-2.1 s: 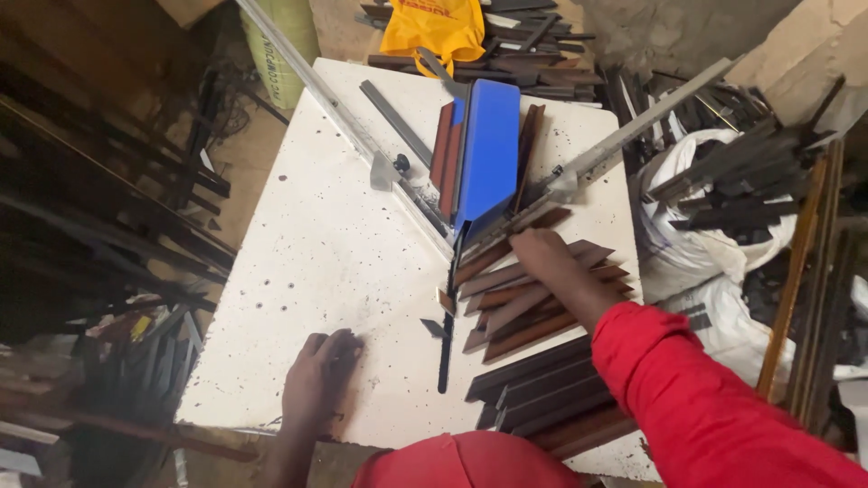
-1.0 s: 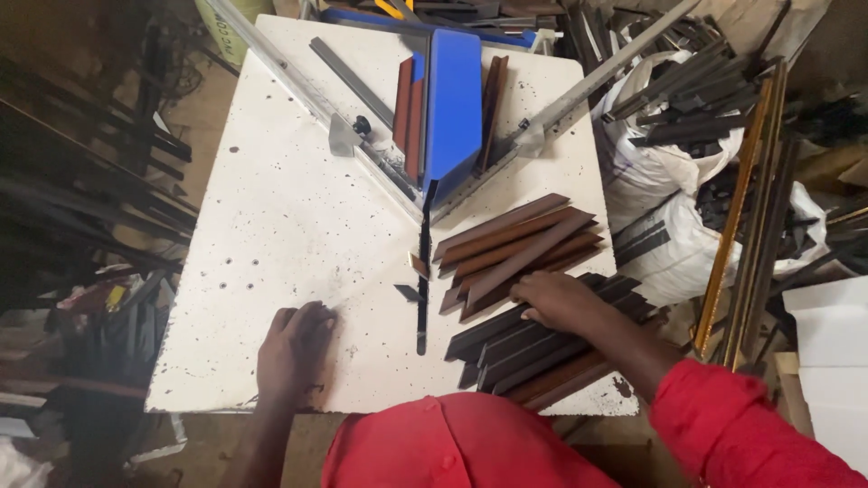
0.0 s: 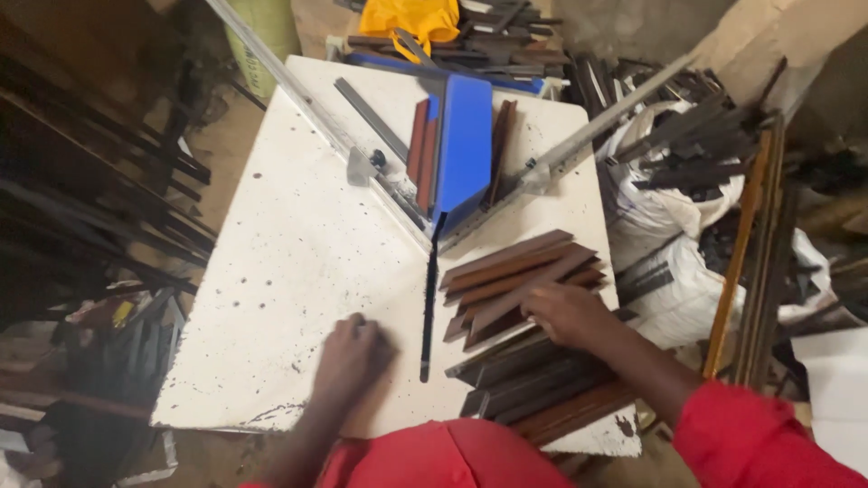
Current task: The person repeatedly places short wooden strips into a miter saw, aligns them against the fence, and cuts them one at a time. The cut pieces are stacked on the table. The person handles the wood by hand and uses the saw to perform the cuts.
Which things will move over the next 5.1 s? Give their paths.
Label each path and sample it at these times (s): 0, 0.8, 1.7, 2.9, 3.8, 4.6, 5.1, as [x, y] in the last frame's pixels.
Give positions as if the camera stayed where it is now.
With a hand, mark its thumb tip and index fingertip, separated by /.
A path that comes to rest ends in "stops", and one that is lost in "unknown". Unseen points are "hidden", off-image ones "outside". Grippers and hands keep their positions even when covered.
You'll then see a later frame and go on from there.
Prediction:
reddish-brown wooden strip: [515, 339] [498, 248] [481, 233] [502, 245] [508, 255] stops
dark brown wooden strip: hidden hidden hidden [525, 355] [537, 351] [509, 289] [471, 248]
left hand: [395, 354]/[378, 336] [373, 353]/[352, 327] [368, 350]/[350, 327] [369, 357]/[347, 337] [371, 356]/[349, 339] [392, 346]/[378, 326] [401, 328]/[407, 313]
right hand: [535, 321]/[527, 309] [502, 218]/[530, 217] [478, 250]/[495, 246] [481, 259]/[493, 254] [548, 371]/[532, 340] [529, 303]/[522, 277] [469, 245]/[481, 236]

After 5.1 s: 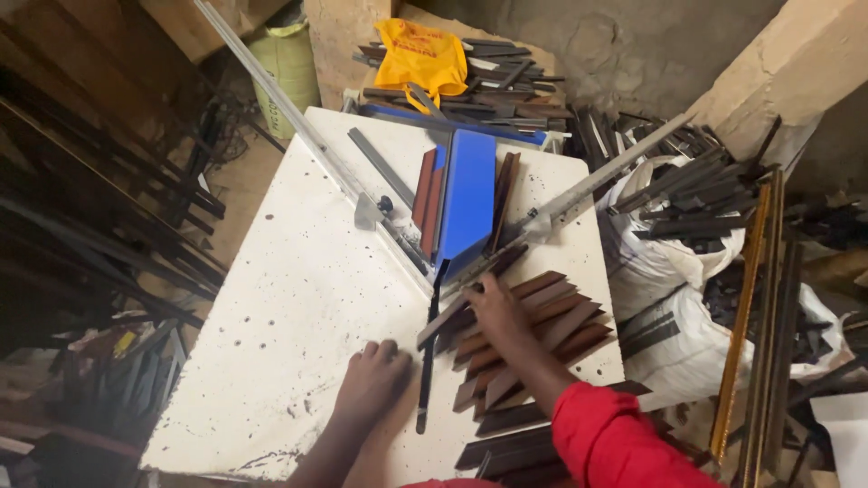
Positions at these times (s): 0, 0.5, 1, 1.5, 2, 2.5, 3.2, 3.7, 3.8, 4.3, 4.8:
dark brown wooden strip: [472, 294] [464, 293] [470, 288] [475, 285] [484, 286] [501, 292] [529, 325] stops
left hand: [399, 376]/[405, 360] [397, 394]/[391, 381] [369, 399]/[361, 386] [357, 407]/[348, 394] [340, 410]/[331, 402] [342, 411]/[332, 403] [377, 397]/[370, 366] [423, 395]/[417, 377] [460, 416]/[451, 381] [460, 418]/[462, 372] [568, 360]/[561, 314]
right hand: [469, 291]/[482, 282] [484, 292]/[485, 291] [486, 295]/[491, 295] [494, 288]/[506, 289] [487, 299]/[512, 295] [514, 284]/[512, 286] [569, 352]/[562, 332] [567, 423]/[552, 413] [540, 407]/[511, 405] [657, 367]/[646, 370] [593, 415]/[586, 393]

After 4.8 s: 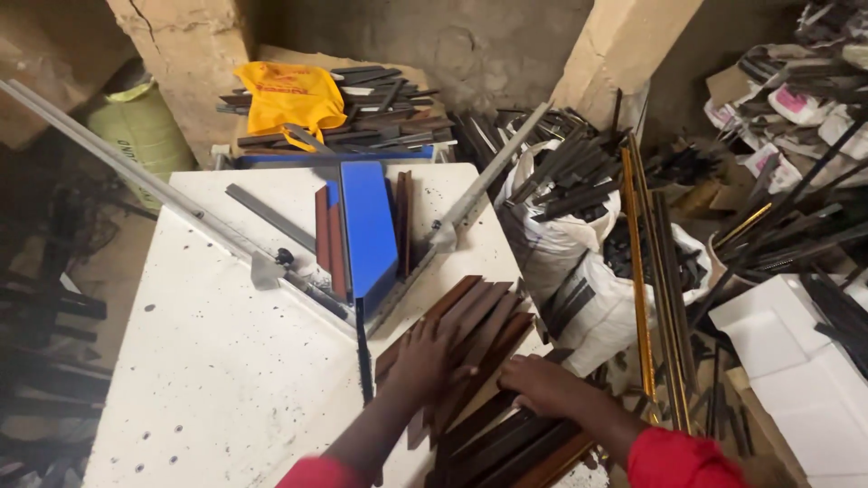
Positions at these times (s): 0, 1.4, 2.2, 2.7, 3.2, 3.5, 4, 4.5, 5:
dark brown wooden strip: [505, 400] [388, 311] [394, 304] [421, 314] [449, 360] [457, 369] stops
dark brown wooden strip: hidden hidden hidden hidden hidden [482, 449] [489, 442] [419, 327] [397, 311]
left hand: [476, 368]/[461, 325] outside outside/[203, 482] outside/[203, 486] outside/[203, 482] outside/[200, 476] outside/[238, 472] [343, 431]/[344, 420] outside
right hand: [517, 409]/[506, 391] [396, 327]/[394, 301] [386, 333]/[408, 319] [417, 313]/[405, 311] [453, 384]/[440, 361] [466, 408]/[451, 383] [508, 438]/[500, 418] [415, 301]/[443, 289] [393, 327]/[400, 309]

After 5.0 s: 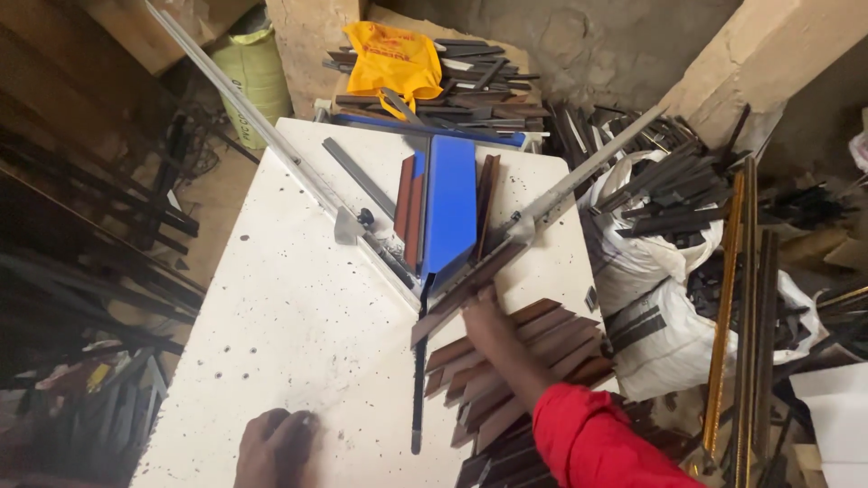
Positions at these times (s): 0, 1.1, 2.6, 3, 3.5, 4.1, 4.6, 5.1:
dark brown wooden strip: [468, 291] [476, 283] [523, 362] stops
dark brown wooden strip: hidden hidden [539, 346] [474, 303] [462, 295] [470, 290] [478, 280] [499, 309]
small brown wood offcut: hidden [404, 364] [404, 364] [369, 378] [329, 394] [326, 400] stops
left hand: [308, 432]/[306, 418] [302, 444]/[296, 423] [378, 403]/[379, 373] [368, 379]/[372, 376] [309, 421]/[318, 382] [317, 419]/[315, 391] stops
right hand: [462, 307]/[471, 290] [458, 313]/[479, 296] [560, 379]/[566, 357] [483, 286]/[511, 260] [471, 307]/[469, 293] [460, 308]/[488, 293] [461, 311]/[484, 299] [501, 319]/[488, 300]

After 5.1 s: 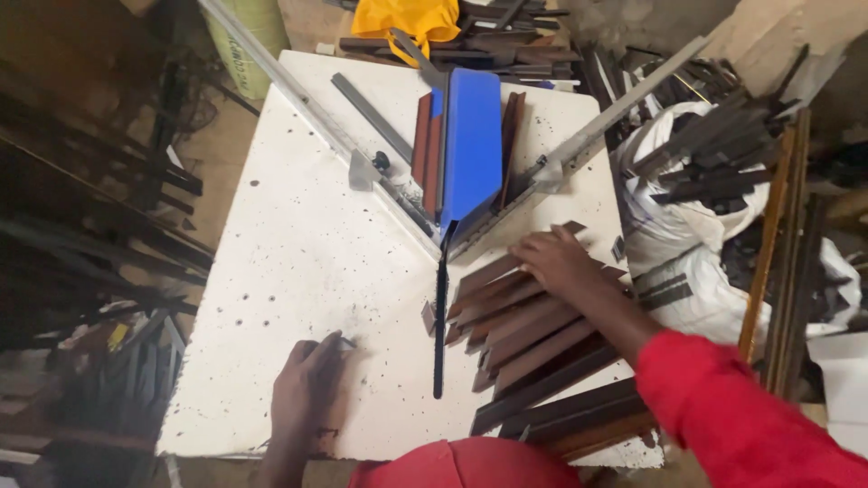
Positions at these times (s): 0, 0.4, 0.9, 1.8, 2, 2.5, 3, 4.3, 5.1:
dark brown wooden strip: [519, 260] [541, 300] stops
glossy orange-brown wooden strip: hidden [578, 413] [578, 403] [479, 245] [478, 243] [487, 235] [487, 237] [563, 332] [559, 321]
small brown wood offcut: [346, 343] [345, 339] [369, 328] hidden hidden hidden hidden hidden hidden
left hand: [339, 358]/[336, 332] [340, 358]/[336, 331] [364, 339]/[366, 329] [358, 360]/[361, 329] [353, 355]/[358, 330] [350, 355]/[354, 335] [355, 371]/[357, 346] [425, 340]/[416, 308] [391, 344]/[389, 328]
right hand: [525, 267]/[512, 248] [572, 349]/[562, 339] [588, 417]/[580, 399] [489, 248]/[499, 229] [479, 258]/[479, 236] [495, 243]/[497, 235] [483, 254]/[509, 248] [577, 336]/[556, 314] [592, 405]/[582, 387]

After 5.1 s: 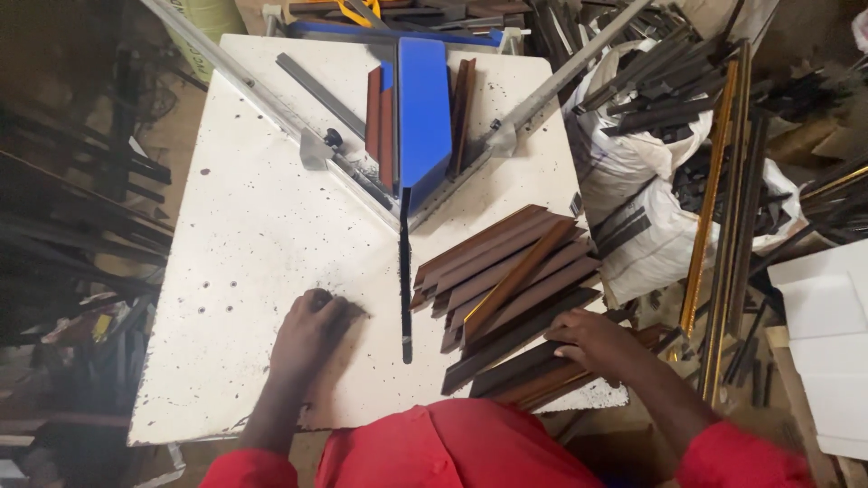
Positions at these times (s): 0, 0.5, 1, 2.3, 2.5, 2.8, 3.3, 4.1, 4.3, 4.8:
dark brown wooden strip: [521, 340] [520, 342] [484, 217] [451, 205] [453, 205] [455, 204] [470, 213] [502, 262] stops
black wooden strip: hidden hidden [530, 360] [530, 360] [530, 360] [530, 360] [530, 360] [530, 360] [534, 351] [532, 245]
left hand: [350, 320]/[346, 305] [349, 317]/[344, 300] [346, 321]/[350, 310] [342, 313]/[338, 298] [340, 312]/[332, 295] [338, 314]/[333, 299] [338, 315]/[333, 302] [341, 305]/[331, 290] stops
right hand: [557, 356]/[546, 339] [549, 338]/[539, 321] [477, 220]/[492, 201] [443, 223]/[460, 216] [445, 225]/[467, 220] [446, 225]/[465, 221] [472, 210]/[468, 212] [563, 343]/[550, 320] [562, 351]/[551, 331] [538, 230]/[509, 249]

